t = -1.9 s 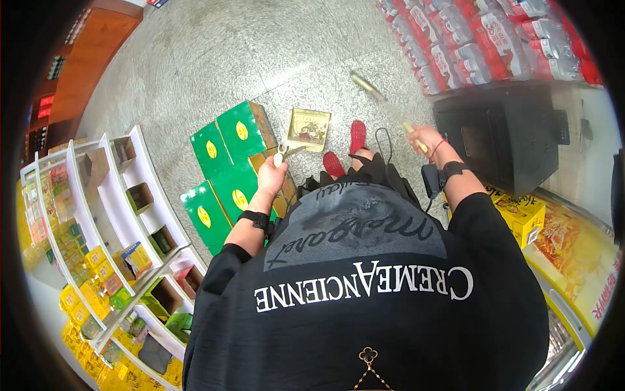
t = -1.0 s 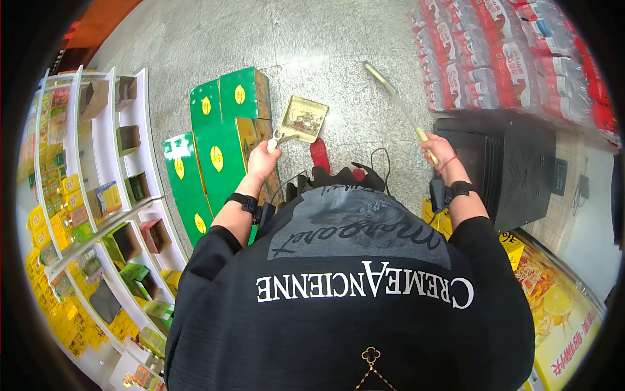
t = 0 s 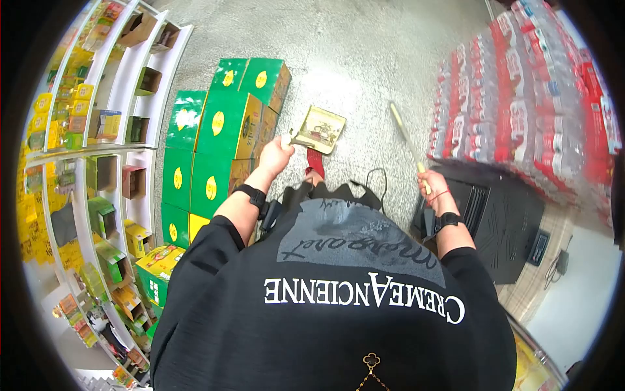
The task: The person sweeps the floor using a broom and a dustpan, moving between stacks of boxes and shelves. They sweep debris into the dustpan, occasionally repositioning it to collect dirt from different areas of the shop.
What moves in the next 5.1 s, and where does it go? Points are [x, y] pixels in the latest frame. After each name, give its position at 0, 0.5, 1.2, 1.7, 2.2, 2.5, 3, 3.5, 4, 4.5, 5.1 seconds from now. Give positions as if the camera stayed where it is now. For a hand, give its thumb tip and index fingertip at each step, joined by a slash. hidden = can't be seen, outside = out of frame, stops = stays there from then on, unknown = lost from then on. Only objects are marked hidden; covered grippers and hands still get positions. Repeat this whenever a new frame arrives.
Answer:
pale green long-handled dustpan: [317, 131] [300, 99] [298, 52] [330, 23] [341, 1] outside outside outside outside outside outside
pale green broom: [411, 149] [346, 105] [378, 58] [390, 22] [404, 13] outside outside outside outside outside outside
left hand: [293, 147]/[288, 140] [285, 108]/[281, 106] [287, 72]/[280, 73] [311, 35]/[304, 37] [325, 8]/[319, 11] outside outside outside outside outside outside
right hand: [418, 175]/[418, 172] [388, 133]/[383, 125] [393, 81]/[393, 79] [430, 40]/[423, 40] [418, 26]/[416, 27] [417, 3]/[411, 6] [436, 8]/[435, 11] outside outside outside outside

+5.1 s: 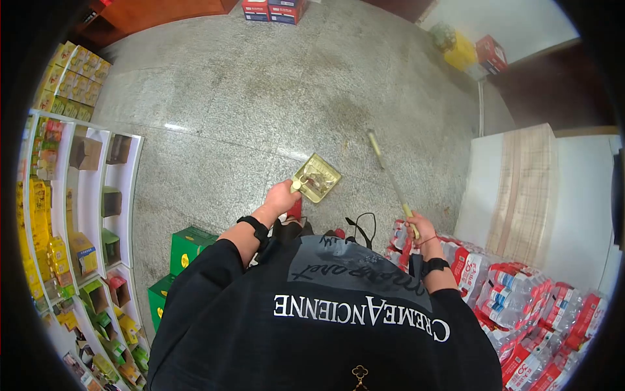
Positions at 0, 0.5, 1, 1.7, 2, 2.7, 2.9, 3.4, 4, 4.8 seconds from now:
pale green long-handled dustpan: [314, 179] [283, 142] [292, 136] [360, 123] [379, 123] [390, 111] [388, 108] [398, 107] [441, 126] [457, 126]
pale green broom: [394, 183] [329, 166] [373, 152] [420, 148] [423, 144] [443, 157] [425, 135] [462, 157] [480, 182] [497, 176]
left hand: [297, 194]/[291, 190] [272, 167]/[268, 162] [271, 154]/[267, 151] [339, 137]/[331, 135] [358, 132]/[351, 130] [374, 116]/[366, 113] [370, 111]/[363, 107] [377, 106]/[370, 103] [424, 122]/[417, 119] [444, 120]/[437, 116]
right hand: [405, 219]/[405, 212] [360, 200]/[358, 193] [401, 192]/[400, 183] [427, 177]/[426, 174] [450, 181]/[445, 176] [448, 179]/[448, 179] [442, 167]/[438, 165] [464, 187]/[461, 184] [475, 199]/[475, 200] [495, 192]/[494, 191]

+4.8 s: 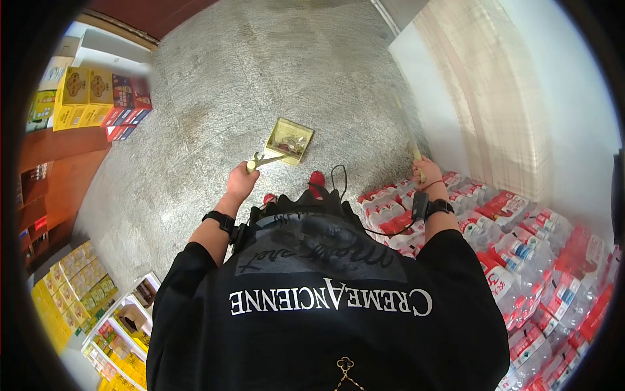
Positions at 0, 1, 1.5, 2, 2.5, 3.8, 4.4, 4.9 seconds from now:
pale green long-handled dustpan: [287, 144] [219, 115] [231, 88] [258, 68] [252, 69] [153, 118] [139, 146] [134, 128]
pale green broom: [408, 132] [294, 103] [369, 67] [316, 50] [344, 18] [195, 59] [145, 90] [154, 73]
left hand: [257, 172]/[250, 170] [207, 142]/[204, 141] [212, 120]/[208, 122] [238, 97]/[233, 100] [239, 97]/[235, 101] [154, 143]/[154, 146] [145, 163]/[146, 167] [136, 148]/[137, 153]
right hand: [415, 161]/[415, 156] [335, 138]/[334, 127] [374, 82]/[376, 83] [366, 56]/[358, 56] [359, 32]/[360, 31] [209, 57]/[212, 54] [156, 63]/[162, 63] [166, 63]/[168, 64]

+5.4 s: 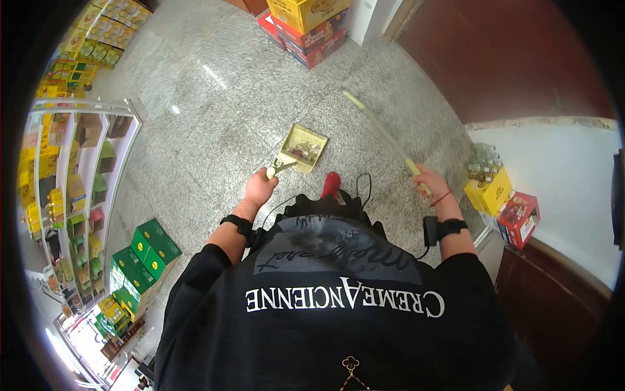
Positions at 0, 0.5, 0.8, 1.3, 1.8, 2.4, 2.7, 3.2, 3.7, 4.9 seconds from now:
pale green long-handled dustpan: [302, 150] [315, 135] [321, 129] [316, 96] [299, 71] [310, 56] [320, 55] [327, 57] [321, 60] [275, 105]
pale green broom: [387, 138] [387, 132] [372, 143] [397, 94] [353, 93] [400, 37] [397, 36] [379, 68] [382, 46] [324, 121]
left hand: [275, 179]/[269, 177] [294, 161]/[287, 159] [300, 148]/[294, 146] [298, 118]/[293, 117] [284, 90]/[281, 89] [284, 84]/[279, 84] [290, 86]/[285, 86] [301, 85]/[294, 86] [297, 83]/[292, 84] [256, 122]/[253, 119]
right hand: [415, 179]/[411, 170] [403, 169]/[402, 164] [412, 179]/[406, 173] [409, 129]/[409, 126] [394, 129]/[390, 122] [417, 56]/[416, 55] [410, 58]/[408, 56] [426, 86]/[416, 83] [398, 72]/[395, 69] [344, 157]/[345, 151]

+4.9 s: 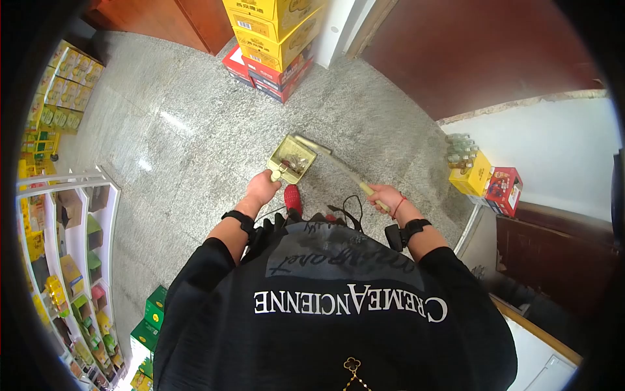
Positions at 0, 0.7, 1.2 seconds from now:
pale green long-handled dustpan: [291, 161] [332, 207] [333, 239]
pale green broom: [342, 168] [414, 211] [379, 237]
left hand: [278, 183]/[272, 180] [314, 228]/[305, 222] [316, 255]/[309, 249]
right hand: [370, 198]/[368, 192] [423, 243]/[422, 232] [398, 267]/[396, 259]

